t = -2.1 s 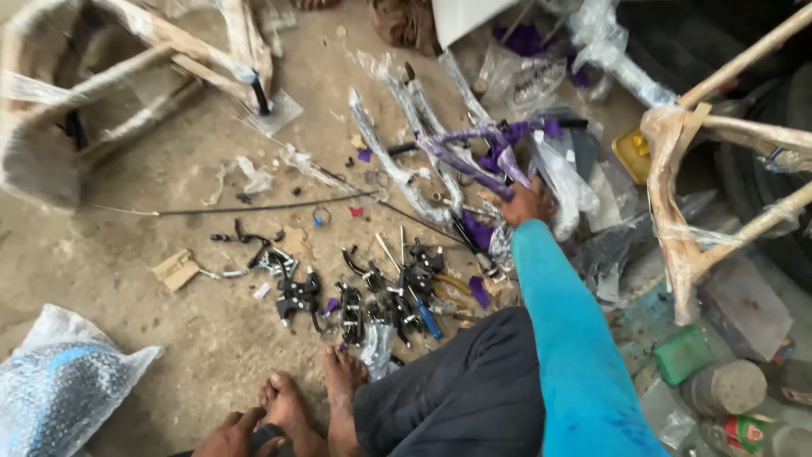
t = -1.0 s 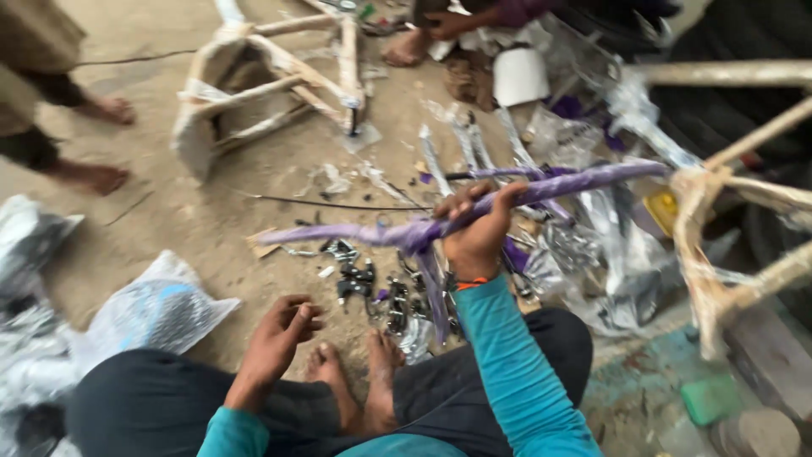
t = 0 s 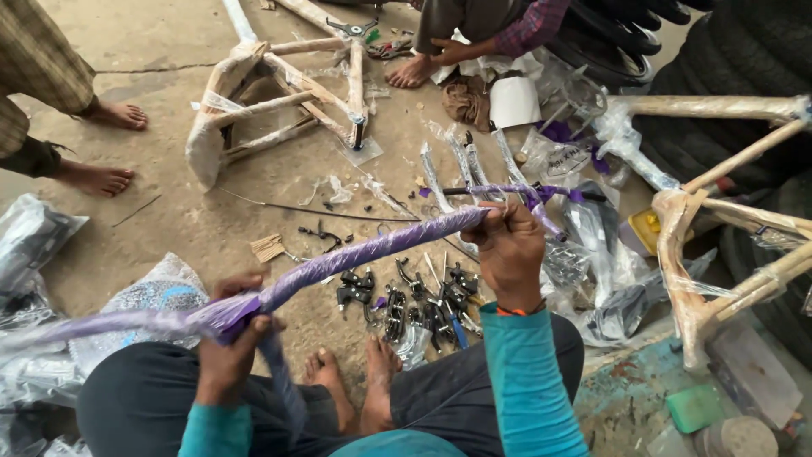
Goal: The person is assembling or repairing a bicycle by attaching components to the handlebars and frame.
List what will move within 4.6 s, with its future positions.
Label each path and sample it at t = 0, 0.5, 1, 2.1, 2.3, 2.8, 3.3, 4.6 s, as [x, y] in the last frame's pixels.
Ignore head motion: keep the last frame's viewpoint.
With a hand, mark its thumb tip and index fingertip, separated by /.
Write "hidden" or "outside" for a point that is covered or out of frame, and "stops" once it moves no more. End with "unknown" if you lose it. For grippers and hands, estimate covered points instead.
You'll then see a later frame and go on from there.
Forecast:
purple plastic-wrapped handlebar with stem: [235, 315] [148, 414] [199, 382] [216, 379] [229, 369] [220, 368] [221, 376] [217, 389]
left hand: [268, 318]/[254, 284] [196, 419]/[185, 392] [342, 309]/[315, 297] [345, 312]/[352, 271] [350, 311]/[356, 273] [338, 292]/[320, 288] [342, 300]/[328, 282] [339, 319]/[328, 300]
right hand: [497, 213]/[487, 207] [400, 234]/[380, 228] [398, 230]/[389, 235] [405, 268]/[399, 261] [402, 272]/[401, 267] [418, 288]/[414, 287] [382, 262]/[387, 245] [407, 279]/[410, 278]

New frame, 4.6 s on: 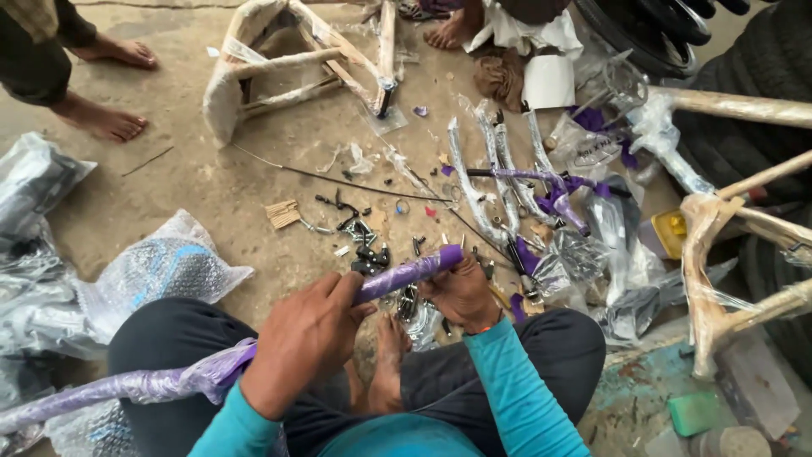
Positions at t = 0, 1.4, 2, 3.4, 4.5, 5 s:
purple plastic-wrapped handlebar with stem: [231, 364] [240, 351] [256, 342] [280, 353] [335, 237] [289, 270]
left hand: [367, 308]/[357, 286] [288, 359]/[281, 319] [285, 350]/[282, 317] [312, 357]/[308, 344] [313, 200]/[345, 187] [310, 275]/[319, 280]
right hand: [435, 266]/[438, 265] [371, 299]/[369, 286] [336, 334]/[306, 271] [375, 387]/[338, 304] [502, 322]/[517, 293] [442, 365]/[457, 330]

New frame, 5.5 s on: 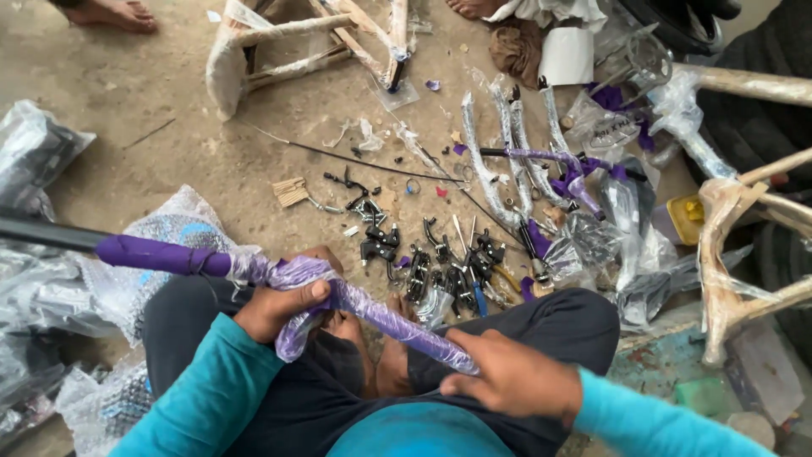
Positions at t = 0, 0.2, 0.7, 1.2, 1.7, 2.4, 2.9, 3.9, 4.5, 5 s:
purple plastic-wrapped handlebar with stem: [299, 277] [307, 278] [311, 265] [305, 256] [307, 292] [330, 276] [336, 286] [372, 320] [374, 292] [384, 300]
left hand: [325, 279]/[336, 281] [333, 280]/[337, 283] [321, 276]/[332, 266] [284, 253]/[305, 244] [281, 298]/[311, 294] [322, 272]/[338, 276] [363, 286]/[361, 281] [405, 348]/[400, 324] [410, 303]/[405, 287] [410, 329]/[412, 283]
right hand: [446, 403]/[437, 367] [458, 336]/[466, 305] [438, 370]/[420, 342] [570, 337]/[543, 296] [479, 335]/[480, 307] [470, 285]/[477, 272] [478, 314]/[470, 282] [467, 384]/[464, 372] [458, 311]/[447, 282] [425, 360]/[409, 322]

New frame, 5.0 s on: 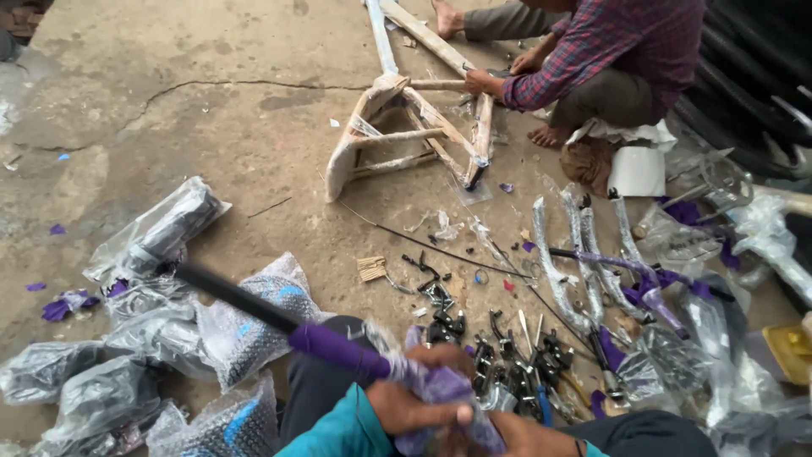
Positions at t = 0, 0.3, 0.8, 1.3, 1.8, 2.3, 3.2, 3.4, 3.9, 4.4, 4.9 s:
purple plastic-wrapped handlebar with stem: [438, 387] [470, 296] [416, 306] [447, 359] [437, 358] [420, 372] [423, 365] [418, 363] [415, 365] [408, 367] [405, 387]
left hand: [466, 416]/[467, 372] [442, 338]/[407, 267] [444, 314]/[437, 296] [467, 389]/[454, 367] [453, 377]/[438, 365] [431, 376]/[417, 366] [435, 382]/[425, 375] [433, 379]/[420, 372] [433, 380]/[415, 371] [438, 374]/[419, 358] [429, 394]/[432, 369]
right hand: outside/[456, 415] [468, 365]/[471, 349] [454, 350]/[461, 318] [462, 360]/[460, 346] [449, 357]/[445, 360] [440, 378]/[435, 361] [441, 367]/[442, 358] [436, 365]/[437, 356] [434, 371]/[434, 377] [428, 365]/[431, 359] [419, 408]/[423, 372]

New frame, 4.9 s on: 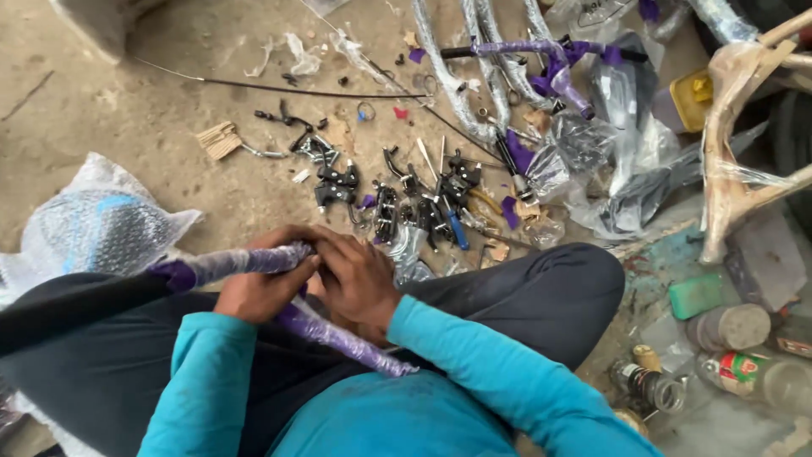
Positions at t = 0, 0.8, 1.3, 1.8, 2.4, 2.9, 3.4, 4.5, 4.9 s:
purple plastic-wrapped handlebar with stem: [289, 260] [264, 229] [273, 222] [274, 224] [273, 234] [281, 234] [290, 241] [289, 248] [294, 238]
metal socket wrench: hidden hidden hidden [379, 195] [337, 164] [351, 176] [362, 157] [372, 180] [379, 186]
left hand: [315, 261]/[313, 232] [288, 238]/[284, 213] [291, 239]/[282, 204] [293, 239]/[277, 203] [307, 244]/[290, 216] [317, 241]/[301, 216] [316, 250]/[306, 221] [324, 249]/[309, 222] [329, 250]/[316, 227]
right hand: [320, 274]/[311, 237] [456, 175]/[457, 166] [442, 189]/[449, 183] [369, 215]/[354, 206] [311, 224]/[300, 213] [331, 223]/[319, 210] [356, 157]/[346, 151] [332, 233]/[332, 218] [343, 233]/[341, 224]

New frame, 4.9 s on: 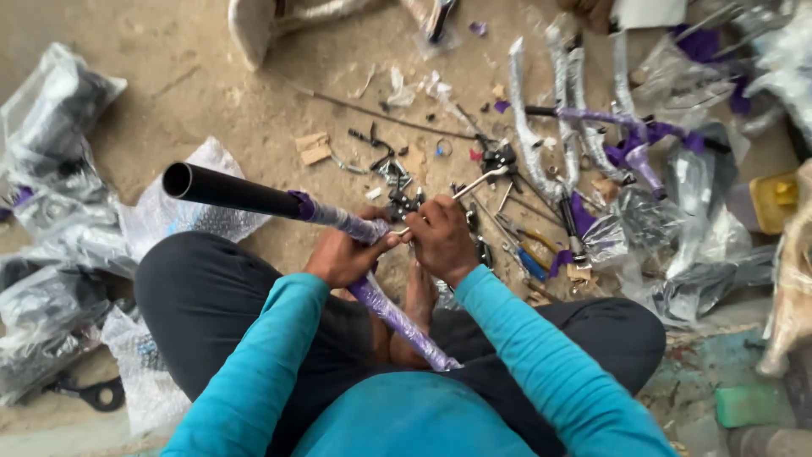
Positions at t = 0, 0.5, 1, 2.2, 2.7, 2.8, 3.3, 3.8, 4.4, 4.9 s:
purple plastic-wrapped handlebar with stem: [368, 232] [357, 220] [308, 232] [359, 254] [363, 294] [364, 290] [379, 297] [376, 290] [386, 276] [389, 276]
metal socket wrench: [454, 199] [522, 228] [522, 228] [522, 228] [522, 228] [522, 228] [522, 228] [522, 228] hidden hidden
left hand: [397, 248]/[387, 227] [384, 238]/[382, 231] [333, 246]/[331, 222] [373, 237]/[380, 249] [452, 293]/[425, 254] [448, 287]/[424, 269] [444, 315]/[441, 309] [449, 311]/[441, 301] [465, 264]/[452, 263] [468, 261]/[454, 262]
right hand: [410, 236]/[411, 228] [473, 277]/[463, 242] [454, 341]/[458, 283] [497, 221]/[483, 209] [491, 217]/[473, 212] [495, 218]/[477, 217] [501, 258]/[494, 271] [461, 290]/[457, 287] [488, 238]/[504, 203] [502, 215]/[503, 195]

